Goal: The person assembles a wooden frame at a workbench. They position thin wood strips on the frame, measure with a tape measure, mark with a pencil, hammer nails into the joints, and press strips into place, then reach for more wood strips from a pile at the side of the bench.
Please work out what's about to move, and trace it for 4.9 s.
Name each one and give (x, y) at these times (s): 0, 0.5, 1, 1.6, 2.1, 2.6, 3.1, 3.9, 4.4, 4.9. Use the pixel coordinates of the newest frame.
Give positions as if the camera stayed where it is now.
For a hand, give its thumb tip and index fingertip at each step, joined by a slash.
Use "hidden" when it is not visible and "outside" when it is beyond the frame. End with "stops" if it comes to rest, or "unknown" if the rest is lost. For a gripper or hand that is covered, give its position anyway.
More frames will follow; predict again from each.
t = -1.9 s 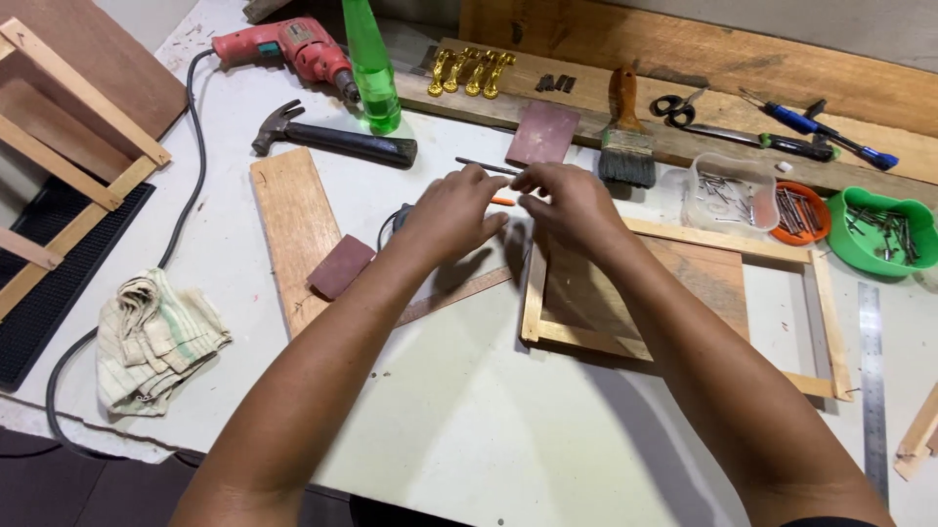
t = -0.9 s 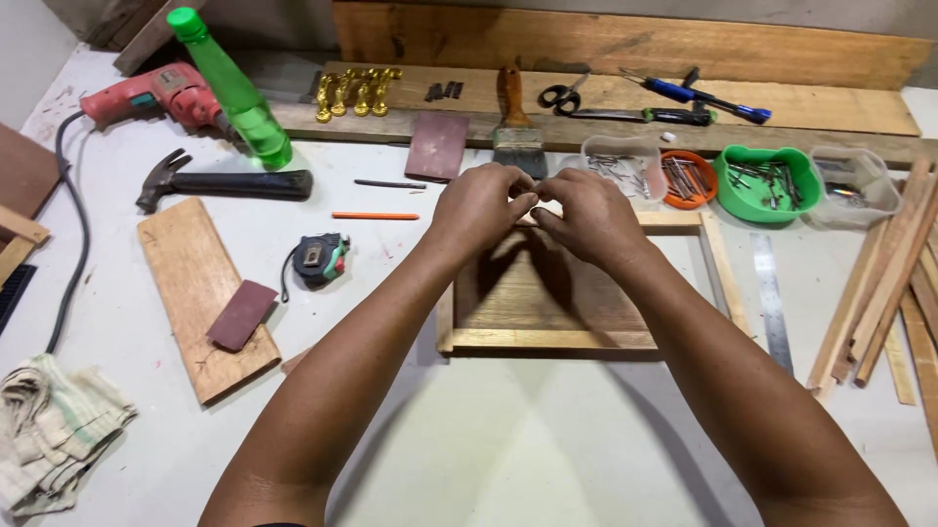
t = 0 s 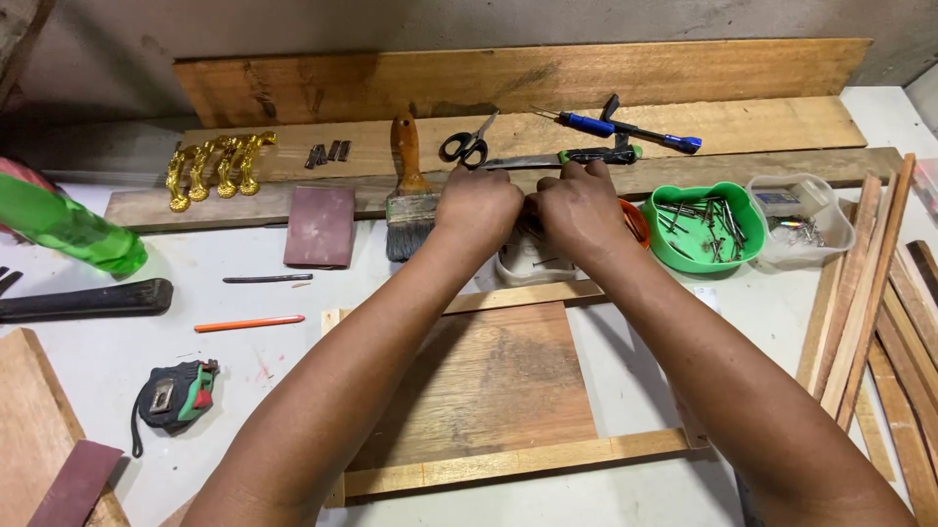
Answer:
small steel nail: hidden hidden (484, 233) (332, 322) (329, 330) (325, 331) (325, 332) (333, 326) (305, 314) (305, 314)
left hand: (501, 208)/(499, 210) (517, 220)/(513, 213) (470, 240)/(464, 237) (314, 329)/(308, 307) (331, 348)/(326, 321) (334, 349)/(330, 322) (336, 350)/(332, 325) (341, 344)/(335, 318) (307, 361)/(288, 316) (70, 450)/(34, 409)
right hand: (540, 213)/(542, 210) (536, 217)/(538, 209) (506, 236)/(495, 225) (331, 317)/(336, 312) (321, 330)/(329, 318) (316, 337)/(318, 324) (317, 334)/(321, 321) (332, 334)/(332, 321) (300, 364)/(291, 343) (44, 459)/(21, 437)

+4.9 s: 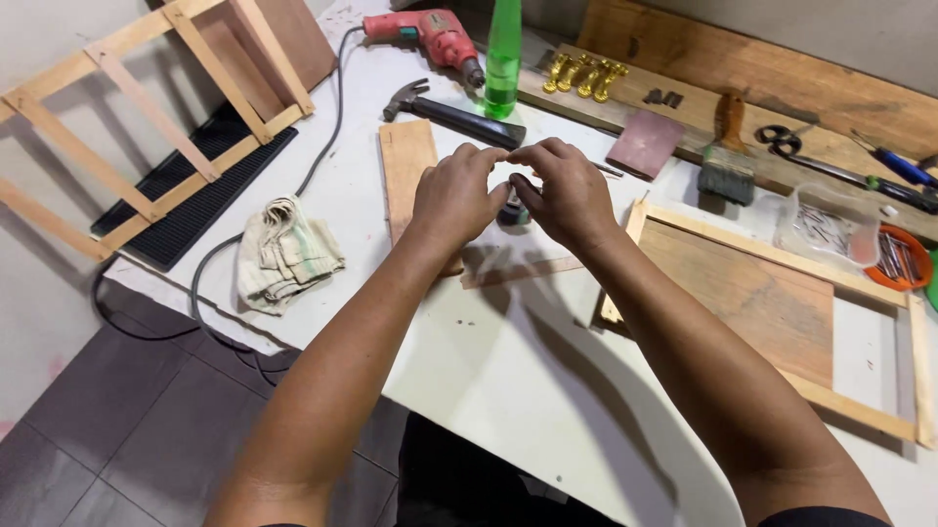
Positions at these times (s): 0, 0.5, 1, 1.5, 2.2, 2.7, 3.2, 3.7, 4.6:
claw hammer with black handle: (454, 117) (454, 117) (450, 113) (453, 101) (516, 114) (704, 195) (727, 216) (718, 200) (695, 186)
left hand: (508, 190)/(501, 155) (426, 101)/(427, 74) (416, 95)/(422, 82) (406, 89)/(417, 73) (464, 99)/(454, 58) (641, 153)/(649, 128) (689, 170)/(691, 164) (634, 210)/(622, 177) (637, 220)/(628, 197)
right hand: (513, 182)/(512, 162) (440, 104)/(433, 86) (454, 108)/(441, 89) (452, 100)/(437, 73) (514, 127)/(508, 82) (701, 203)/(712, 172) (733, 216)/(735, 203) (715, 204)/(719, 180) (694, 200)/(698, 160)

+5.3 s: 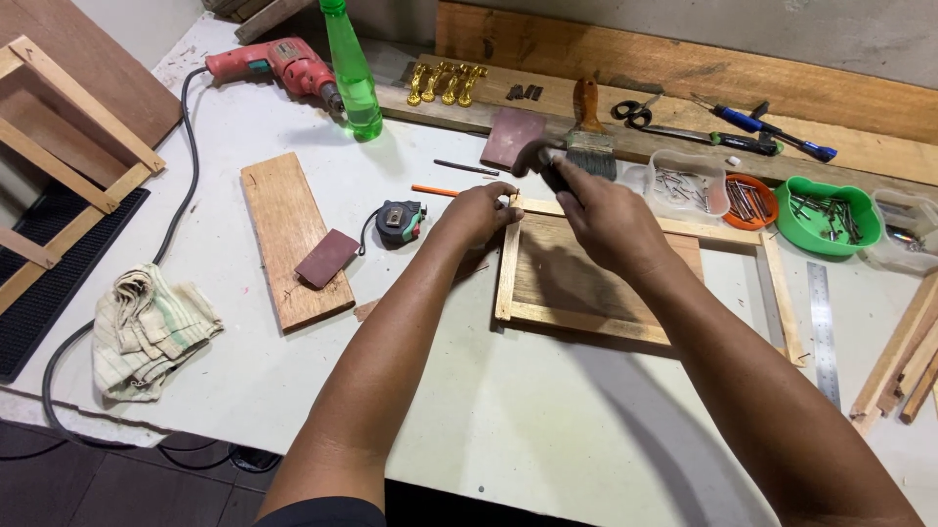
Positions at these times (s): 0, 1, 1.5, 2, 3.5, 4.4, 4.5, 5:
claw hammer with black handle: (563, 181) (605, 215) (467, 195) (385, 162) (411, 163) stops
left hand: (523, 214)/(514, 191) (511, 158)/(510, 162) (412, 174)/(410, 141) (322, 159)/(321, 146) (456, 246)/(452, 229) (666, 254)/(664, 237) (669, 246)/(666, 227) (662, 179)/(659, 187)
right hand: (560, 198)/(558, 157) (576, 223)/(584, 188) (459, 210)/(451, 172) (371, 170)/(361, 144) (470, 257)/(462, 236) (689, 264)/(689, 242) (698, 257)/(700, 236) (715, 202)/(716, 192)

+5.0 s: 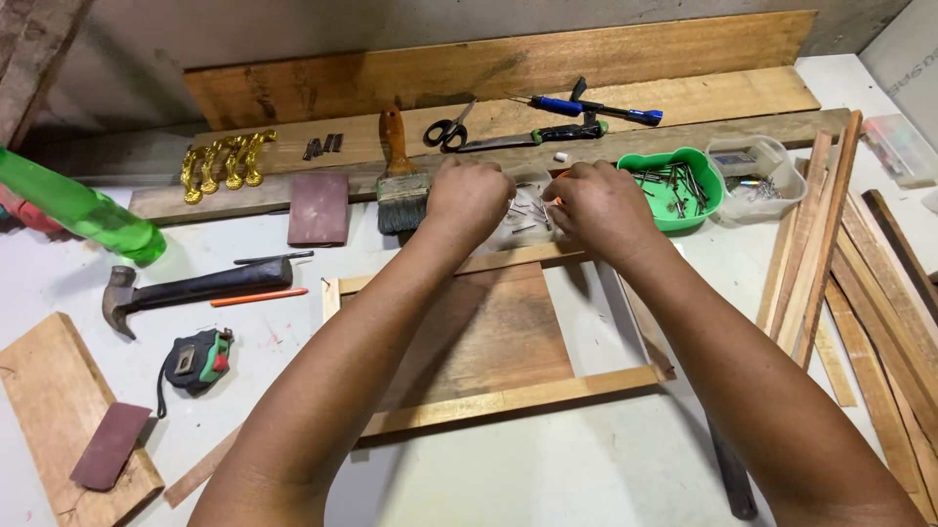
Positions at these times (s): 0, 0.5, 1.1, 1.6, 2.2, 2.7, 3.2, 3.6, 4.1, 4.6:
small steel nail: hidden hidden hidden hidden hidden (448, 235) (365, 397) (345, 417) (343, 419) (338, 424)
left hand: (496, 198)/(498, 205) (480, 178)/(479, 179) (483, 181)/(481, 180) (480, 183)/(480, 181) (486, 185)/(481, 185) (450, 241)/(433, 235) (350, 442)/(333, 381) (337, 438)/(331, 414) (339, 436)/(336, 412) (325, 441)/(330, 422)
right hand: (551, 211)/(551, 198) (532, 194)/(525, 184) (505, 199)/(514, 188) (506, 195)/(511, 188) (513, 193)/(515, 181) (448, 240)/(458, 226) (373, 396)/(378, 383) (357, 414)/(359, 402) stops

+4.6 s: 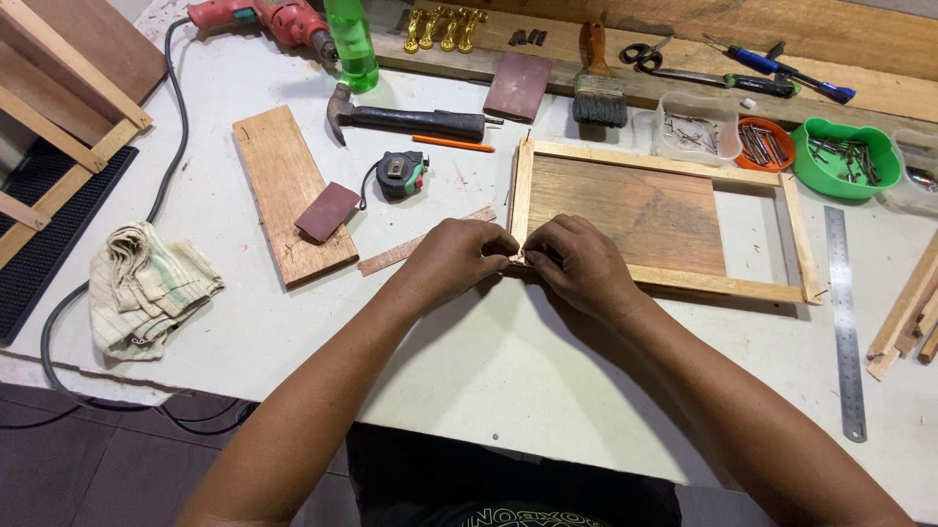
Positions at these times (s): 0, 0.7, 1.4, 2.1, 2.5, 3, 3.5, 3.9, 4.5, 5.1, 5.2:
left hand: (508, 262)/(510, 252) (509, 267)/(510, 254) (516, 268)/(510, 255) (512, 266)/(509, 251) (512, 266)/(509, 251) (511, 266)/(507, 252) (511, 264)/(511, 243) (481, 207)/(474, 180) (372, 110)/(373, 88) (362, 107)/(369, 81) (373, 111)/(377, 81)
right hand: (528, 259)/(533, 249) (530, 261)/(535, 250) (538, 247)/(540, 241) (523, 251)/(524, 246) (520, 254)/(523, 248) (514, 257)/(522, 251) (530, 241)/(527, 227) (497, 191)/(495, 174) (393, 113)/(385, 87) (397, 111)/(380, 80) (403, 113)/(386, 79)

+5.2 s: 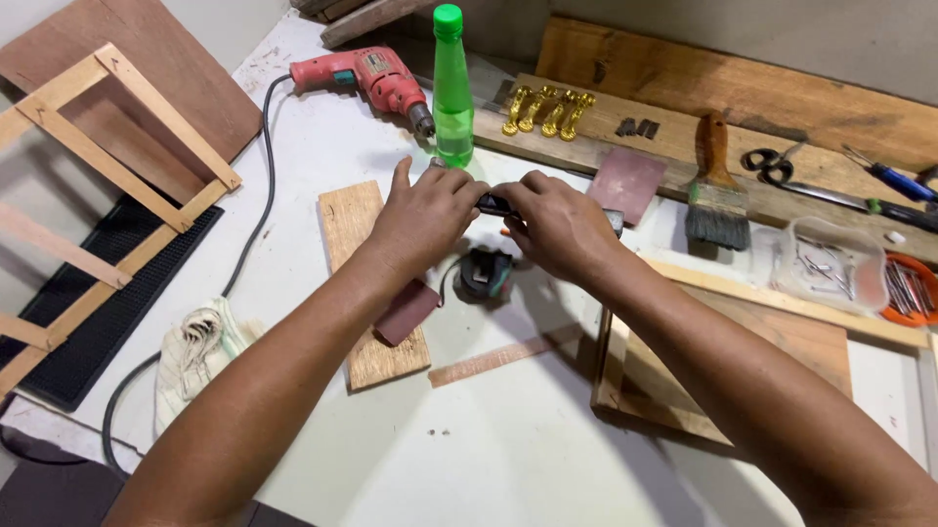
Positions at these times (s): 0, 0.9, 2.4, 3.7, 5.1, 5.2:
claw hammer with black handle: (513, 208) (725, 405) (709, 416) (688, 343) (459, 188) (486, 196)
left hand: (472, 216)/(482, 185) (612, 410)/(623, 357) (600, 392)/(598, 384) (553, 307)/(574, 256) (406, 183)/(405, 146) (446, 197)/(446, 158)
right hand: (508, 228)/(495, 191) (739, 435)/(714, 374) (729, 441)/(699, 384) (687, 367)/(681, 322) (473, 205)/(466, 170) (497, 223)/(493, 188)

